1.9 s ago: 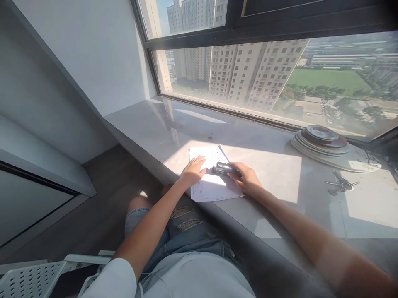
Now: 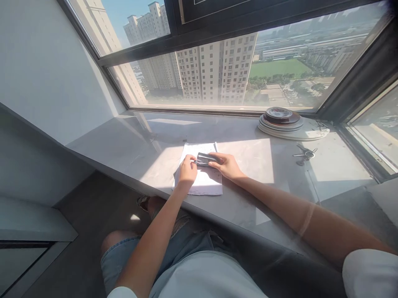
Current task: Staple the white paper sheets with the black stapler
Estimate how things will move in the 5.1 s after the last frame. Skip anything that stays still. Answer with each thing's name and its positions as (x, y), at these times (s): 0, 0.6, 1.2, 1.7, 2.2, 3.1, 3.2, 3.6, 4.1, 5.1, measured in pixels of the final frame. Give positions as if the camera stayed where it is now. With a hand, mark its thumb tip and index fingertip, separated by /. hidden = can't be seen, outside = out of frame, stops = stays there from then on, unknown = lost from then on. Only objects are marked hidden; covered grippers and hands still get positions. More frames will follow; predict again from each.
black stapler: (207, 160) (206, 163) (204, 162) (222, 157) (220, 162) (220, 165) (220, 165) (218, 165) (233, 152) (216, 161)
white paper sheets: (201, 172) (201, 172) (201, 172) (187, 169) (210, 171) stops
left hand: (191, 163)/(195, 159) (191, 162)/(200, 162) (191, 165)/(197, 161) (188, 169)/(197, 163) (214, 172)/(210, 163) (210, 173)/(204, 161) (210, 173)/(204, 161) (207, 173)/(204, 161) (210, 171)/(212, 162) (208, 165)/(211, 159)
right hand: (208, 162)/(206, 156) (215, 151)/(211, 156) (206, 164)/(205, 160) (227, 156)/(224, 155) (210, 165)/(214, 165) (212, 154)/(219, 167) (213, 155)/(219, 167) (213, 161)/(216, 165) (232, 141)/(235, 154) (217, 164)/(216, 159)

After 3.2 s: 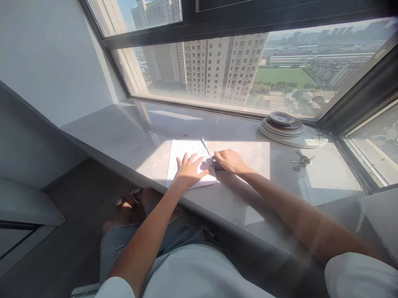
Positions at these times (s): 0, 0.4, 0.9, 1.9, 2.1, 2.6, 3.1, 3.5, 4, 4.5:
black stapler: (219, 163) (217, 163) (233, 151) (215, 159) (211, 156) (210, 151) (207, 151) (207, 149) (212, 148) (210, 150)
left hand: (208, 169)/(203, 158) (206, 170)/(203, 157) (208, 168)/(211, 159) (207, 162)/(210, 156) (202, 160)/(204, 150) (199, 152)/(202, 150) (189, 142)/(196, 144) (195, 141)/(197, 141) (187, 143)/(186, 139) (209, 151)/(205, 146)
right hand: (213, 152)/(218, 165) (213, 158)/(215, 162) (233, 140)/(235, 153) (216, 161)/(216, 157) (214, 159)/(213, 153) (220, 145)/(215, 149) (214, 153)/(211, 149) (216, 157)/(207, 156) (215, 152)/(217, 149) (211, 155)/(208, 149)

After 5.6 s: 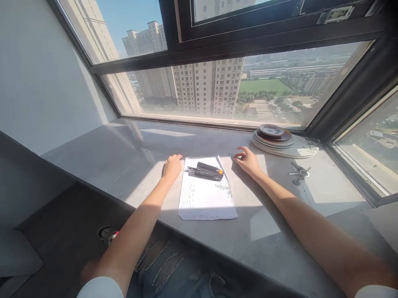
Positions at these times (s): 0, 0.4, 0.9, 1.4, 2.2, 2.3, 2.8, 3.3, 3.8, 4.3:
left hand: (178, 162)/(184, 158) (178, 156)/(184, 155) (184, 157)/(189, 157) (184, 154)/(188, 155) (184, 151)/(188, 151) (186, 153)/(189, 152) (193, 167)/(196, 169) (194, 169)/(197, 172) (190, 160)/(193, 164) (194, 168)/(197, 169)
right hand: (237, 159)/(236, 150) (220, 163)/(221, 161) (210, 174)/(210, 170) stops

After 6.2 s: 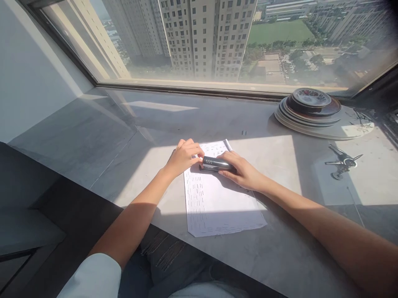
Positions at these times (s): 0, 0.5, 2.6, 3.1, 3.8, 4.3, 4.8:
black stapler: (217, 165) (220, 166) (202, 173) (202, 173) (204, 168) (201, 163) (198, 161)
left hand: (199, 156)/(200, 161) (178, 137)/(179, 145) (134, 140)/(136, 146) (136, 142)/(135, 148) (178, 157)/(183, 154) (192, 180)/(191, 158) (154, 148)/(179, 150)
right hand: (220, 170)/(215, 164) (227, 168)/(225, 162) (150, 187)/(139, 196) unknown

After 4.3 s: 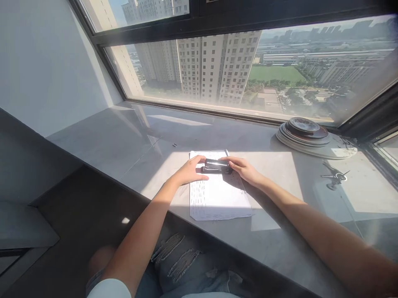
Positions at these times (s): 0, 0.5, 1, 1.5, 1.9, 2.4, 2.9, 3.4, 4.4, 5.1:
left hand: (209, 180)/(208, 162) (185, 148)/(200, 153) (200, 156)/(201, 153) (204, 164)/(204, 159) (206, 174)/(205, 167) (206, 177)/(205, 169) (181, 146)/(181, 156) (183, 155)/(181, 147) (183, 153)/(188, 150) unknown
right hand: (226, 161)/(220, 163) (219, 172)/(218, 162) (222, 174)/(215, 173) (227, 166)/(220, 163) (221, 167)/(223, 160) (212, 185)/(204, 180) (238, 155)/(233, 148) (243, 154)/(240, 147) (222, 170)/(219, 163) (221, 170)/(219, 163)

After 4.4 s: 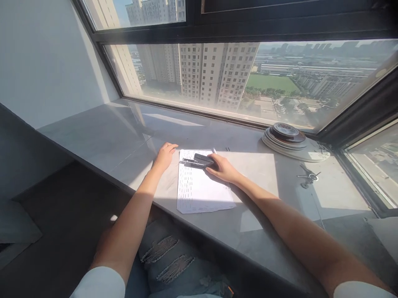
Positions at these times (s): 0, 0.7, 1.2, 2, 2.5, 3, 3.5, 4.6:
black stapler: (202, 161) (201, 161) (202, 160) (202, 161) (202, 161) (202, 162) (203, 162) (232, 172)
right hand: (208, 167)/(206, 161) (208, 167)/(206, 161) (208, 167)/(206, 161) (208, 168)/(206, 162) (208, 168)/(206, 162) (209, 168)/(207, 162) (209, 168)/(206, 162) (230, 177)/(235, 175)

